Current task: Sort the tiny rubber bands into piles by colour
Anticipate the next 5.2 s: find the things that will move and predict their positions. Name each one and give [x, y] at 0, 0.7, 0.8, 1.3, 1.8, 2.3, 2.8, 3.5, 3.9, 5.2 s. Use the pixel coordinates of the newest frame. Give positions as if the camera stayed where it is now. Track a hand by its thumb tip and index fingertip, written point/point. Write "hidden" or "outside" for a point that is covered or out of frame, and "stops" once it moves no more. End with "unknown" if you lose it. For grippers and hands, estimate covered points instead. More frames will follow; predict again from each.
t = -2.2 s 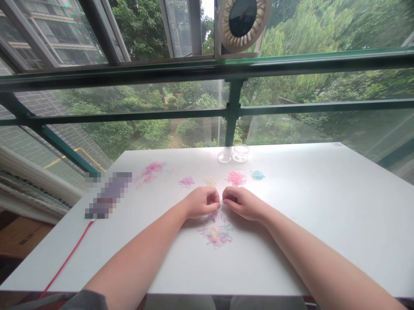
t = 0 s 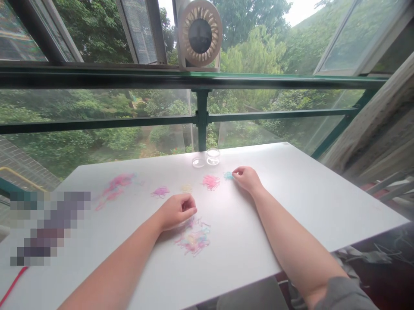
heap of mixed-colour rubber bands: [193, 238] [193, 238] [193, 238] [193, 238] [194, 229] [192, 223] stops
left hand: [194, 211]/[192, 212] [194, 207]/[192, 208] [192, 205]/[190, 206] [182, 246]/[179, 215] [194, 237]/[188, 218] [181, 224]/[185, 215] [193, 237]/[193, 220] [179, 220]/[182, 214] [180, 221]/[183, 216] [188, 210]/[188, 207]
right hand: [235, 175]/[233, 176] [238, 171]/[234, 170] [234, 173]/[231, 172] [209, 239]/[202, 222] [201, 226]/[199, 220] [205, 213]/[199, 211] [209, 206]/[204, 206] [210, 222]/[204, 219] [208, 221]/[204, 221] [192, 206]/[193, 207]

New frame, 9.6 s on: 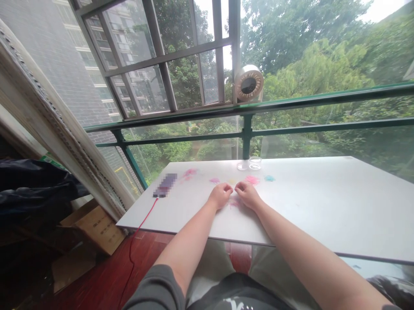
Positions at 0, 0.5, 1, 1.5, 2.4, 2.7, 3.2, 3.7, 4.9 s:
tiny purple rubber band: hidden [232, 188] [231, 187] [219, 183] [212, 182] hidden hidden hidden hidden
left hand: [231, 191]/[232, 192] [231, 189]/[231, 189] [230, 189]/[231, 188] [218, 183]/[218, 183] [211, 186]/[212, 183] [210, 185]/[210, 182] [224, 204]/[227, 198] [226, 200]/[227, 201] [234, 196]/[235, 195]
right hand: [237, 190]/[236, 191] [238, 189]/[237, 190] [247, 187]/[241, 185] [248, 191]/[242, 190] [247, 193]/[242, 192] [248, 192]/[243, 191] [243, 199]/[239, 198] [242, 197]/[240, 198] [241, 194]/[240, 195]

